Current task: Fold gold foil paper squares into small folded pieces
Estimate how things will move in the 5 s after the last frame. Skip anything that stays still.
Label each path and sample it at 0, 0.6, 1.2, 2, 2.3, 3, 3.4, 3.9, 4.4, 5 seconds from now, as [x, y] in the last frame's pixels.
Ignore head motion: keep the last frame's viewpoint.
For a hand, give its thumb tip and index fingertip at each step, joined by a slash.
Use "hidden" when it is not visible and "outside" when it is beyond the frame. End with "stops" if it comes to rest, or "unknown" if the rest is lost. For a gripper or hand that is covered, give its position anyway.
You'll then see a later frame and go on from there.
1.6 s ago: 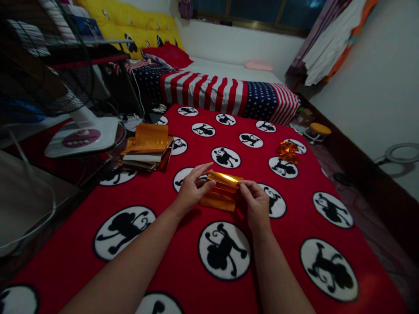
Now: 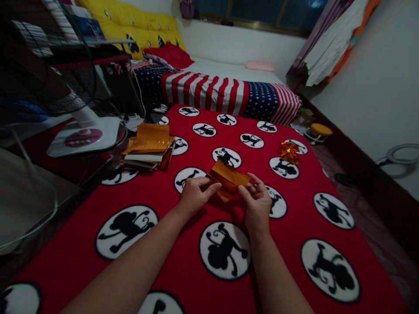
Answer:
gold foil paper square with white back: [228, 180] [223, 178] [221, 198] [219, 197] [220, 194] [218, 194] [219, 195] [218, 195] [221, 192] [227, 181]
left hand: [220, 185]/[216, 190] [223, 187]/[221, 189] [220, 192]/[213, 202] [214, 180]/[216, 178] [216, 200]/[218, 175] [214, 180]/[213, 184] [215, 181]/[214, 183] [215, 186]/[213, 179] [215, 185]/[212, 168] [213, 187]/[220, 175]
right hand: [241, 186]/[249, 174] [222, 194]/[219, 191] [243, 184]/[242, 175] [230, 190]/[233, 189] [237, 184]/[236, 182] [232, 188]/[231, 188] [235, 186]/[233, 191] [232, 189]/[237, 184] [238, 186]/[242, 183] [240, 186]/[246, 178]

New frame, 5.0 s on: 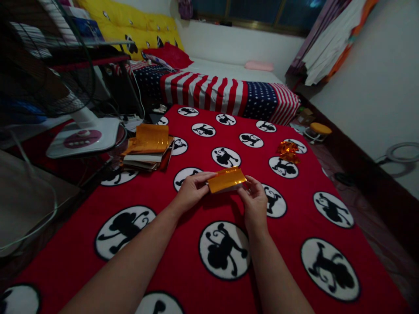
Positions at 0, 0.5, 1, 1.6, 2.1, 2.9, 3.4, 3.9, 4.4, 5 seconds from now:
gold foil paper square with white back: [227, 181] [240, 170] [222, 171] [221, 180] [225, 182] [221, 190] [227, 182] [228, 180] [227, 180] [220, 197]
left hand: [213, 187]/[219, 175] [228, 210]/[231, 175] [212, 175]/[222, 182] [219, 183]/[217, 184] [216, 184]/[213, 171] [214, 186]/[215, 180] [217, 182]/[217, 173] [217, 186]/[213, 174] [217, 183]/[213, 173] [216, 185]/[212, 168]
right hand: [239, 186]/[246, 178] [233, 186]/[234, 182] [239, 192]/[230, 187] [239, 186]/[239, 180] [234, 190]/[233, 188] [232, 191]/[228, 190] [237, 188]/[237, 183] [236, 189]/[237, 183] [229, 191]/[228, 188] [246, 182]/[244, 174]

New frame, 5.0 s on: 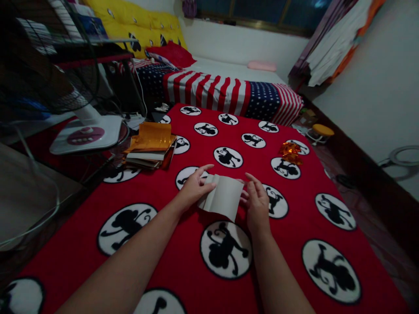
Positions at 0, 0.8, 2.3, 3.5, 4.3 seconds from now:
gold foil paper square with white back: [222, 196] [228, 179] [221, 189] [224, 192] [224, 192]
left hand: [218, 184]/[214, 167] [215, 174]/[213, 163] [220, 184]/[213, 170] [211, 188]/[221, 185] [204, 194]/[222, 185]
right hand: [248, 182]/[247, 174] [241, 187]/[245, 182] [239, 190]/[233, 187] [242, 196]/[236, 188] [243, 197]/[237, 188]

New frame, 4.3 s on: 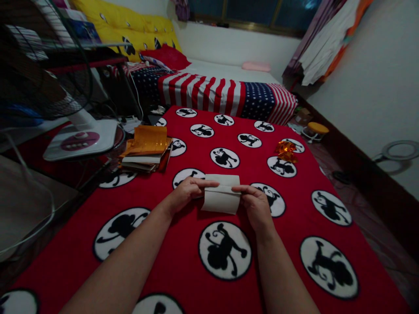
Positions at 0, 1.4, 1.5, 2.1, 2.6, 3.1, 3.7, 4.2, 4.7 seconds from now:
gold foil paper square with white back: [221, 193] [223, 181] [223, 180] [220, 180] [220, 182] stops
left hand: [201, 195]/[218, 186] [221, 193]/[221, 189] [222, 193]/[222, 189] [217, 187]/[218, 184] [218, 184]/[218, 185] [218, 183]/[218, 186] [216, 183]/[214, 185] [218, 188]/[215, 192] [216, 183]/[214, 185]
right hand: [240, 197]/[234, 189] [231, 191]/[228, 189] [231, 191]/[228, 188] [234, 187]/[230, 191] [232, 189]/[236, 197] [231, 189]/[236, 194] stops

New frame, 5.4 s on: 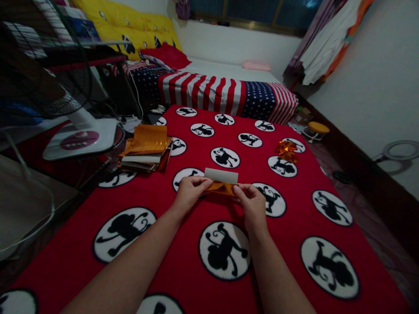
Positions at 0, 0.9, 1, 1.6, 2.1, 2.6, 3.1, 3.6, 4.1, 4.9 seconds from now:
left hand: [215, 182]/[214, 182] [216, 182]/[214, 182] [215, 182]/[213, 182] [214, 183]/[206, 173] [212, 184]/[207, 172] [209, 189]/[210, 175] [209, 190]/[208, 173] [209, 190]/[215, 189] [208, 194]/[220, 194] [215, 194]/[220, 193]
right hand: [235, 186]/[237, 189] [234, 188]/[237, 192] [233, 188]/[238, 192] [233, 188]/[236, 193] [231, 190]/[241, 187] [231, 193]/[234, 187] [231, 193]/[235, 187] [231, 193]/[233, 193] [234, 194]/[225, 193] [219, 196]/[225, 194]

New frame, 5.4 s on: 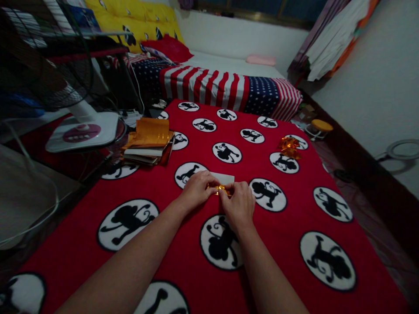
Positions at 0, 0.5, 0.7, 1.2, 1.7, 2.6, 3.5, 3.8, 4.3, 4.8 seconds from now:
left hand: [217, 189]/[220, 187] [215, 189]/[220, 187] [215, 187]/[220, 186] [212, 188]/[219, 187] [208, 184]/[219, 186] [214, 186]/[217, 186] [208, 185]/[217, 187] [208, 185]/[218, 187] [207, 185]/[214, 187] [208, 185]/[211, 167]
right hand: [223, 189]/[227, 188] [233, 193]/[231, 190] [235, 194]/[230, 189] [235, 193]/[230, 189] [235, 194]/[230, 189] [228, 187]/[233, 188] [231, 191]/[235, 183] [239, 187]/[238, 182] [239, 186]/[239, 180] [229, 187]/[234, 188]

